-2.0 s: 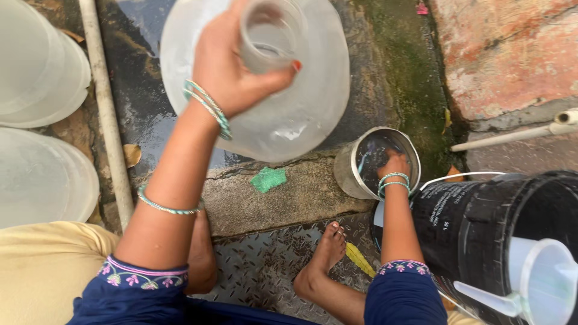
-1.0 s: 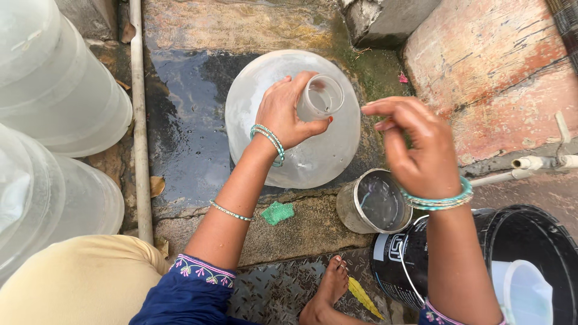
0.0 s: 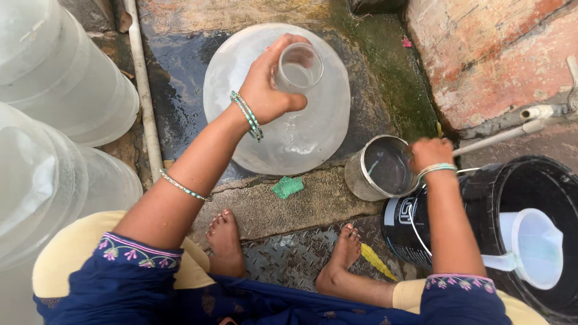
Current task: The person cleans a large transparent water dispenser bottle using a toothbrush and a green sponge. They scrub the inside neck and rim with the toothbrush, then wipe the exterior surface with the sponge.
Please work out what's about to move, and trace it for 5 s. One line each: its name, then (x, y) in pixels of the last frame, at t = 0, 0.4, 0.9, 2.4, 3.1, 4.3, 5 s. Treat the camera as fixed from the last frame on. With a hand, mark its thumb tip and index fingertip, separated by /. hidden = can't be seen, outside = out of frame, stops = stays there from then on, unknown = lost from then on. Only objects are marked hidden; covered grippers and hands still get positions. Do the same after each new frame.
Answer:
large transparent water dispenser bottle: (277, 99) (265, 130) (260, 132) (266, 161) (265, 147) (279, 151) (276, 153)
purple and teal toothbrush: (374, 166) (393, 144) (423, 111) (337, 141) (334, 124) (404, 139) (345, 136)
left hand: (300, 102)/(307, 51) (283, 136)/(304, 88) (287, 118)/(295, 102) (324, 176)/(335, 127) (322, 143)/(331, 140) (335, 181)/(346, 133) (331, 184)/(343, 131)
right hand: (393, 151)/(397, 137) (351, 180)/(350, 153) (419, 99)/(422, 100) (347, 141)/(339, 136) (413, 91)/(428, 33) (437, 129)/(420, 128) (365, 124)/(359, 125)

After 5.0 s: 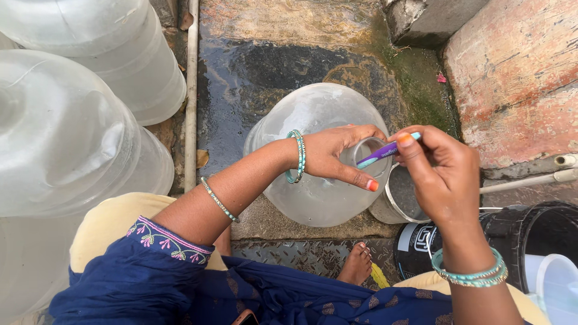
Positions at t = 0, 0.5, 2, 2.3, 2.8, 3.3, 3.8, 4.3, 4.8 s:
purple and teal toothbrush: (383, 153) (398, 154) (450, 170) (378, 151) (366, 159) (364, 168) (370, 166) (388, 164) (413, 175)
left hand: (370, 192)/(385, 145) (370, 195)/(387, 148) (325, 199)/(360, 140) (323, 196)/(355, 139) (323, 200)/(357, 142) (321, 204)/(360, 146) (322, 202)/(361, 145) (346, 181)/(348, 124) (353, 183)/(355, 129)
right hand: (414, 140)/(406, 140) (435, 150)/(427, 153) (478, 154)/(463, 158) (409, 132)/(402, 131) (386, 140)/(384, 141) (378, 149)/(378, 154) (385, 141)/(385, 150) (420, 166)/(420, 166) (445, 178)/(439, 174)

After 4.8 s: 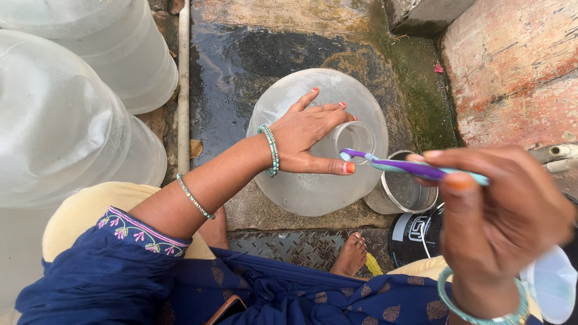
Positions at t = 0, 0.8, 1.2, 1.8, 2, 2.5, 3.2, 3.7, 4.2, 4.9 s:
purple and teal toothbrush: (411, 168) (367, 153) (394, 151) (376, 152) (372, 151) (371, 146) (369, 148) (368, 150) (376, 146) (369, 151)
left hand: (348, 175)/(351, 120) (351, 184)/(356, 130) (349, 186)/(357, 128) (341, 184)/(352, 121) (334, 196)/(353, 112) (339, 197)/(344, 109) (330, 176)/(347, 115) (308, 212)/(341, 116) stops
right hand: (445, 171)/(439, 167) (389, 129)/(382, 137) (427, 136)/(416, 145) (395, 139)/(387, 142) (390, 137)/(382, 140) (387, 135)/(382, 139) (384, 136)/(381, 140) (380, 137)/(379, 141) (403, 126)/(395, 132) (384, 135)/(377, 136)

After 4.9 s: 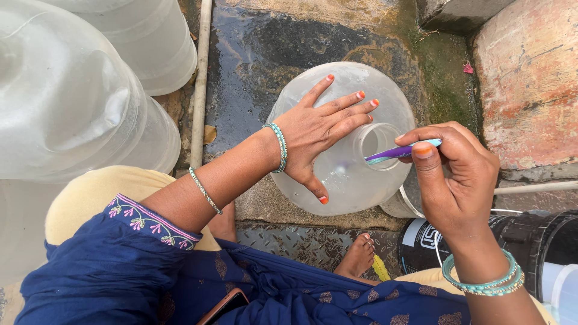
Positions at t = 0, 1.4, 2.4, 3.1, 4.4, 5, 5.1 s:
purple and teal toothbrush: (396, 153) (409, 152) (387, 153) (484, 168) (448, 178) (437, 170) (403, 163)
left hand: (317, 210)/(368, 115) (327, 213)/(368, 120) (343, 183)/(378, 124) (325, 205)/(378, 133) (365, 185)/(375, 131) stops
right hand: (414, 137)/(405, 137) (439, 137)/(428, 143) (407, 141)/(396, 142) (537, 152)/(492, 146) (490, 178)/(463, 173) (471, 172)/(449, 171) (425, 146)/(409, 150)

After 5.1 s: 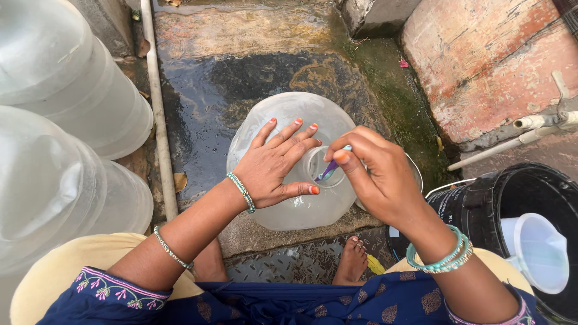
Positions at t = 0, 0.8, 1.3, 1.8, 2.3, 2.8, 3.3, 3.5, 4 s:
large transparent water dispenser bottle: (294, 161) (297, 163) (296, 161) (296, 162) (289, 163) (284, 170) stops
purple and teal toothbrush: (331, 166) (339, 172) (335, 157) (336, 158) (321, 164) (315, 166) (320, 170) (346, 162) (341, 154)
left hand: (318, 193)/(316, 142) (325, 204)/(325, 149) (323, 198)/(321, 146) (315, 202)/(320, 146) (312, 204)/(312, 136) (297, 202)/(320, 152) (319, 208)/(327, 156) (323, 201)/(328, 156) (335, 198)/(335, 148)
right hand: (341, 148)/(336, 154) (332, 175)/(334, 167) (353, 126)/(339, 142) (360, 130)/(343, 146) (336, 141)/(323, 151) (338, 142)/(323, 153) (346, 149)/(334, 153) (385, 140)/(366, 149) (378, 135)/(364, 143)

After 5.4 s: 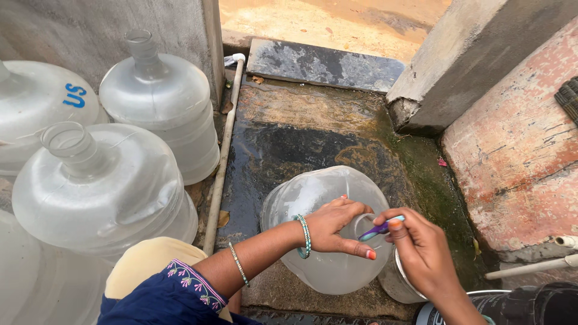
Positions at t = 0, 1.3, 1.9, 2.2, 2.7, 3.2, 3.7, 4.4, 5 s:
purple and teal toothbrush: (380, 228) (378, 220) (404, 235) (382, 230) (400, 239) (427, 255) (359, 251) (374, 225) (381, 230)
left hand: (367, 259)/(370, 216) (360, 252)/(361, 212) (362, 259)/(366, 217) (362, 258)/(366, 218) (362, 254)/(365, 216) (361, 266)/(368, 227) (353, 281)/(366, 236) (361, 263)/(366, 221) (359, 261)/(372, 216)
right hand: (399, 222)/(387, 224) (398, 215)/(385, 212) (428, 227)/(410, 224) (401, 225)/(389, 226) (424, 241)/(412, 240) (452, 240)/(436, 247) (366, 264)/(362, 253) (398, 211)/(378, 212) (396, 216)/(389, 219)

